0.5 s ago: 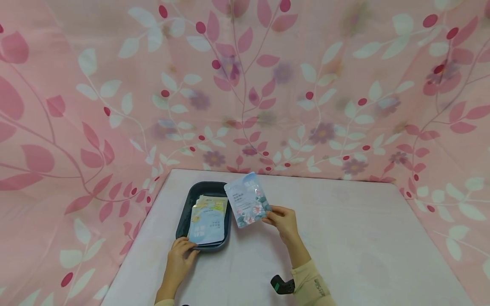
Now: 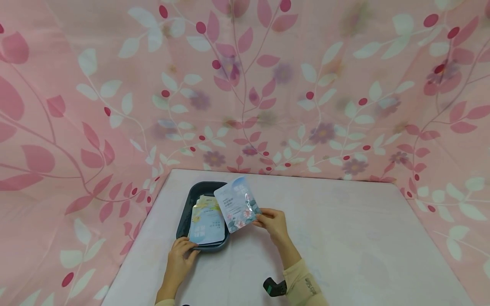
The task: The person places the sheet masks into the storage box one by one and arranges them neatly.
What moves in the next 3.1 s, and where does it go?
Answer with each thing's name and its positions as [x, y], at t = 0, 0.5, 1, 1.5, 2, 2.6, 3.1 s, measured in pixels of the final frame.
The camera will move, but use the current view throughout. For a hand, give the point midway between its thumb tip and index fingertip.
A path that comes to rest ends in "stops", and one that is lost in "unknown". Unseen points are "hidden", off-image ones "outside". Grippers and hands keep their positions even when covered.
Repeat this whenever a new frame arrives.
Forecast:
light blue floral sheet mask packet: [237, 205] [227, 209] [222, 213] [219, 216] [215, 218] stops
right hand: [255, 215] [242, 219] [234, 223] [229, 224] [224, 227] [224, 229] [228, 233]

